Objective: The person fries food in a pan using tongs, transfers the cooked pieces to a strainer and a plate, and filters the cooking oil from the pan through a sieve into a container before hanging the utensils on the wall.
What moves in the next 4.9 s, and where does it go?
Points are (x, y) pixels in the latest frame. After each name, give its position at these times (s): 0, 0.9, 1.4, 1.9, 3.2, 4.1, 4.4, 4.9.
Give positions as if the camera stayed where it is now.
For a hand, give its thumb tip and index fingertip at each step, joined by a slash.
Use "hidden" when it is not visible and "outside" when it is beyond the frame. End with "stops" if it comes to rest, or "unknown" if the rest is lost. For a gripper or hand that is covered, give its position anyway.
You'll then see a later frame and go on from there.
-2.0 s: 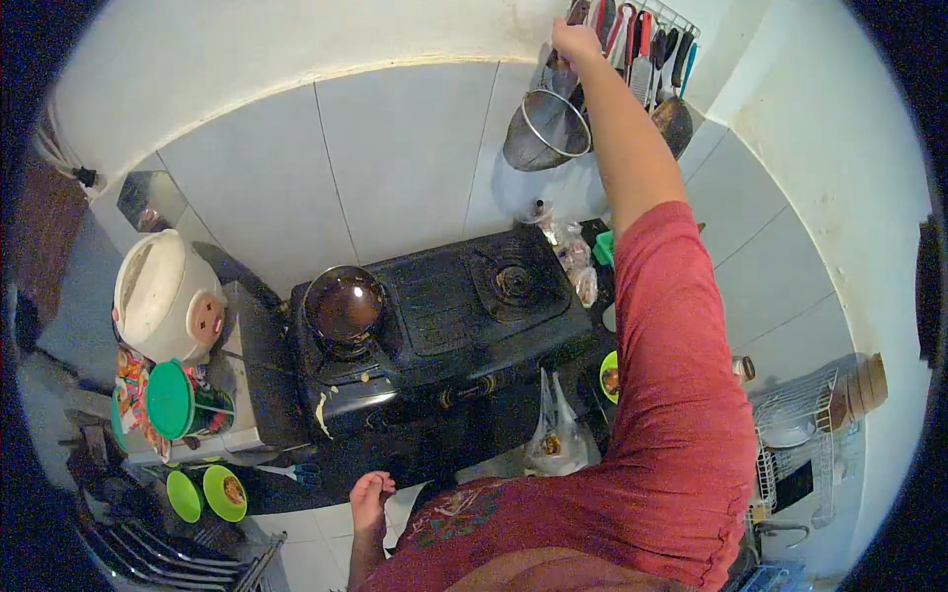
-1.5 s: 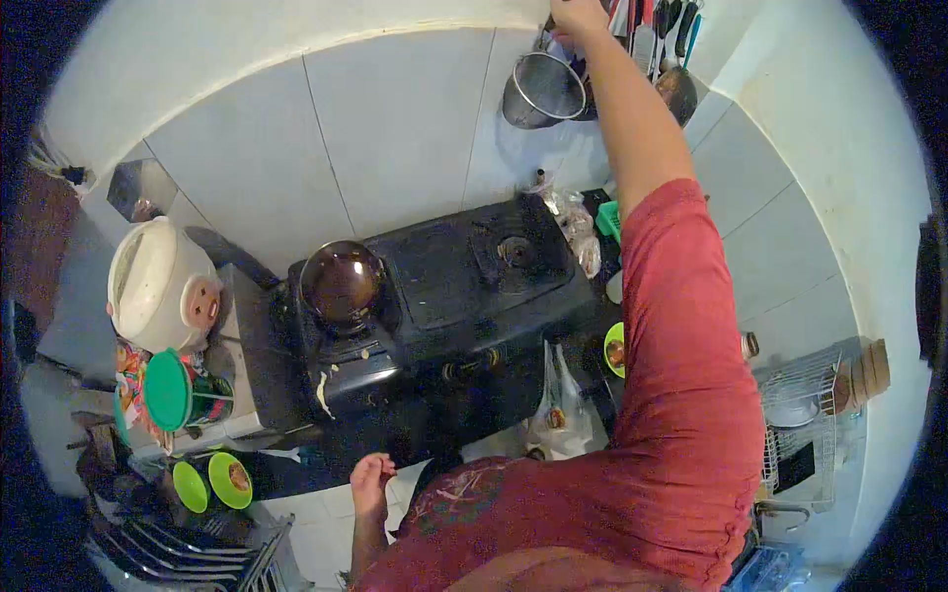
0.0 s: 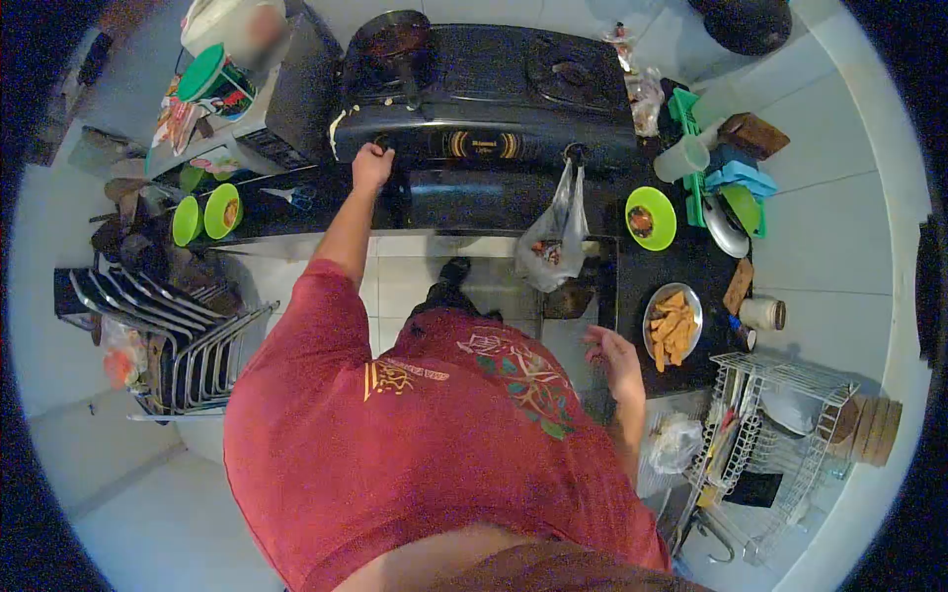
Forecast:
clear plastic cup: (681, 158) (681, 158) (681, 158) (681, 158) (681, 158) (688, 163) (685, 165) (677, 203)
lime green bowl with dark food: (649, 218) (649, 218) (649, 218) (649, 218) (649, 218) (679, 243) (727, 302) (724, 302)
left hand: (389, 150)/(380, 157) (386, 182)/(383, 183) (368, 162)/(368, 168) (359, 170)/(362, 176) (431, 198)/(431, 204) (699, 180)/(717, 144) (698, 177)/(718, 145) (689, 213)/(718, 184)
right hand: (605, 336)/(591, 331) (602, 279)/(586, 275) (457, 116)/(452, 129) (419, 81)/(406, 101) (687, 194)/(702, 194) (698, 271)/(695, 271) (731, 330)/(728, 329) (721, 327)/(717, 329)

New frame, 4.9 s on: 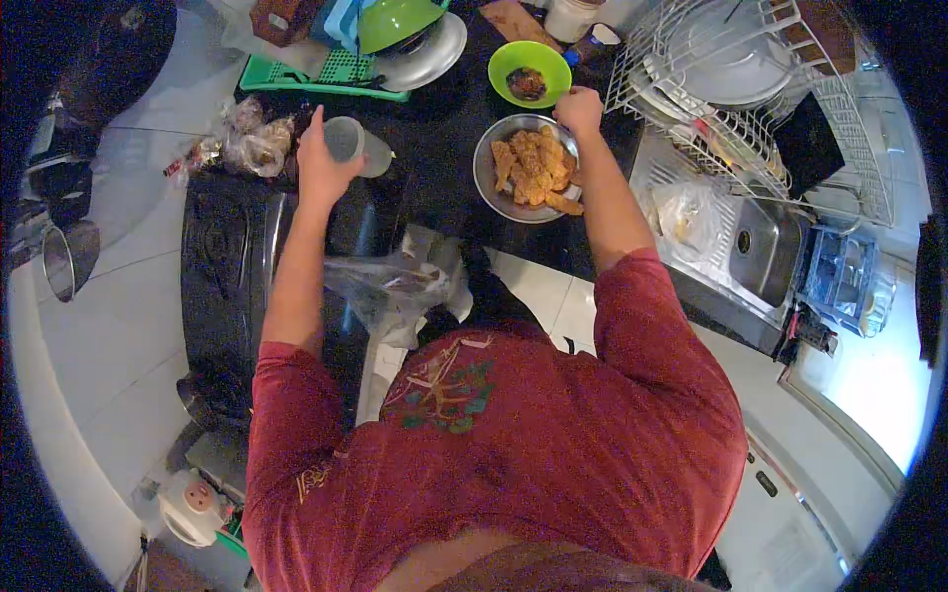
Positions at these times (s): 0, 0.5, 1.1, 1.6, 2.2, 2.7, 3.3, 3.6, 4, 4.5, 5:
clear plastic cup: (357, 147) (365, 153) (438, 215) (550, 350) (767, 361) (760, 260) (746, 254) hidden hidden hidden hidden
left hand: (361, 155)/(321, 105) (372, 169)/(335, 112) (458, 253)/(428, 168) (530, 449)/(548, 374) (407, 361)/(391, 312) (600, 281)/(597, 227) (657, 247)/(643, 209) (604, 249)/(615, 217) (457, 306)/(445, 275) (282, 386)/(278, 374) (311, 427)/(316, 422)
right hand: (563, 93)/(566, 95) (475, 196)/(471, 189) (482, 266)/(488, 211) (522, 412)/(593, 369) (763, 359)/(795, 374) (760, 256)/(781, 267) (743, 261)/(771, 255) (767, 276)/(775, 269) (801, 305)/(780, 248) (221, 198)/(247, 190) (232, 419)/(248, 415)

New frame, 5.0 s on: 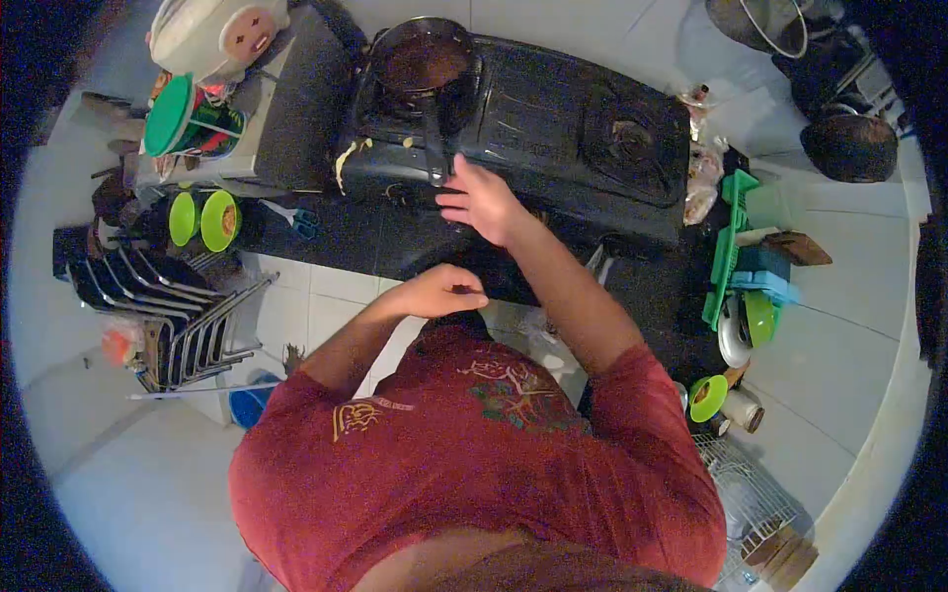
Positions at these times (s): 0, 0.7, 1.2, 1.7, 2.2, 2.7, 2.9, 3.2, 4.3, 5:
dark saucepan with black handle: (425, 62) (425, 60) (429, 62) (432, 64) (531, 95) (669, 238) (685, 329) (676, 428) (574, 591) outside
left hand: (482, 305)/(478, 302) (463, 285)/(454, 287) (467, 280)/(457, 284) (471, 283)/(462, 286) (503, 329)/(495, 326) (533, 370)/(527, 364) (538, 397)/(532, 388) (540, 432)/(535, 424) (528, 548)/(526, 541) (583, 538)/(581, 532)
right hand: (460, 158)/(447, 171) (425, 123)/(432, 142) (428, 133)/(442, 150) (436, 153)/(452, 167) (529, 218)/(535, 232) (621, 354)/(614, 367) (620, 425)/(608, 432) (603, 493)/(593, 497) (531, 591)/outside (547, 590)/(538, 591)

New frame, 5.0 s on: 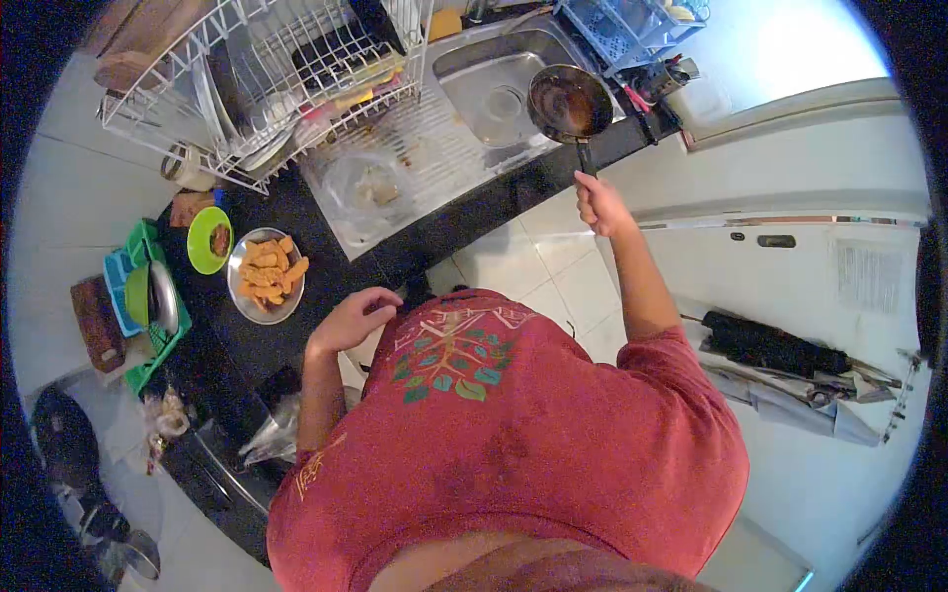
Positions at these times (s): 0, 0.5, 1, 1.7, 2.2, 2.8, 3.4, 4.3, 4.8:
dark saucepan with black handle: (570, 104) (564, 97) (569, 84) (562, 76) (556, 74) (549, 73) (547, 81) hidden hidden
left hand: (395, 312)/(399, 306) (365, 298)/(368, 291) (415, 266)/(414, 261) (499, 225)/(495, 223) (507, 225)/(503, 224) (486, 226)/(480, 225) (152, 396)/(160, 391) unknown
right hand: (579, 173)/(588, 189) (570, 160)/(576, 174) (583, 146)/(590, 159) (592, 131)/(601, 143) (594, 127)/(598, 138) (593, 132)/(597, 140) (592, 137)/(597, 149) unknown

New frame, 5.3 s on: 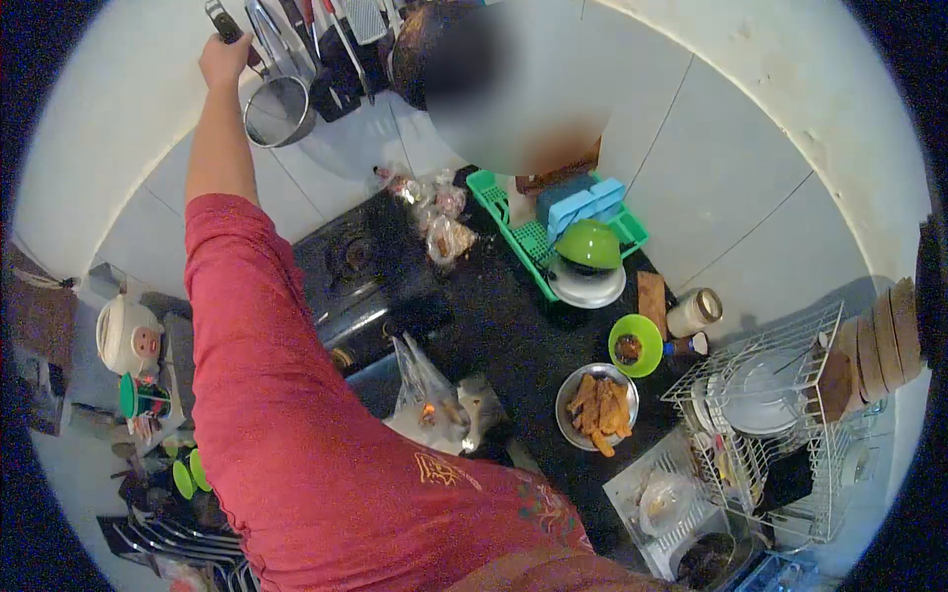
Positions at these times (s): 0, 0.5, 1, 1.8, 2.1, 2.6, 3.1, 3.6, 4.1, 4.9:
metal mesh sieve with handle: (279, 111) (312, 121) (568, 448) outside (729, 581) stops
dark saucepan with black handle: (714, 562) (717, 563) outside outside outside outside outside outside stops
left hand: (246, 37)/(226, 45) (216, 56)/(215, 54) (634, 408)/(620, 378) (748, 576)/(745, 576) (738, 559)/(735, 559) (731, 560)/(729, 558) (735, 566)/(732, 563) stops

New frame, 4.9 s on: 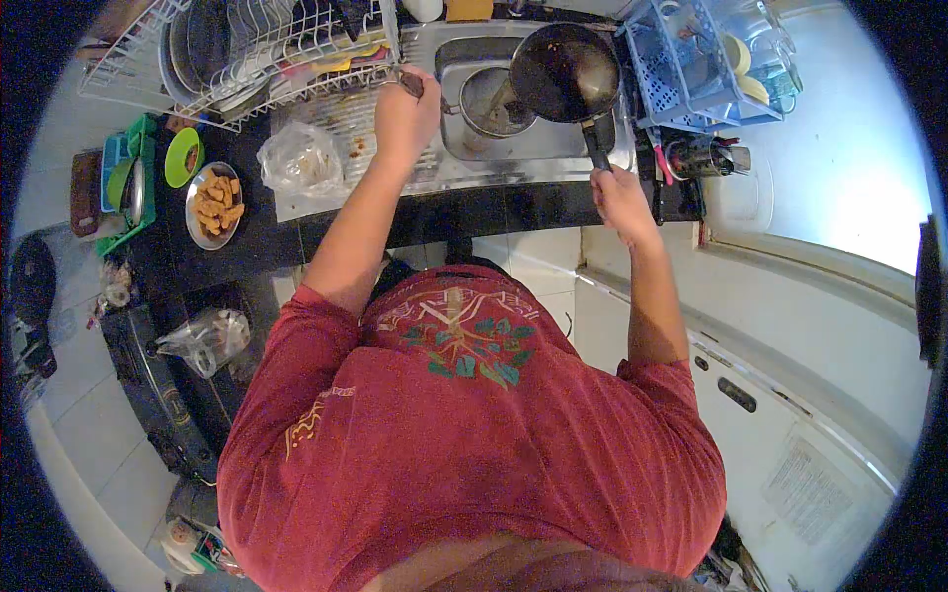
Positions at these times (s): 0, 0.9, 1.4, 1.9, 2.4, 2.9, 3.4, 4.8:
dark saucepan with black handle: (566, 73) (574, 67) (574, 66) (575, 65) (572, 64) (566, 63) (557, 64) (529, 70)
left hand: (432, 80)/(426, 85) (430, 80)/(427, 88) (428, 79)/(425, 89) (428, 79)/(424, 88) (428, 79)/(425, 89) (426, 77)/(424, 86) (425, 76)/(420, 90) (411, 72)/(408, 86)
right hand: (597, 175)/(595, 188) (601, 170)/(601, 186) (602, 169)/(601, 183) (601, 169)/(602, 179) (600, 165)/(605, 178) (596, 162)/(603, 176) (590, 164)/(600, 174) (572, 174)/(584, 179)

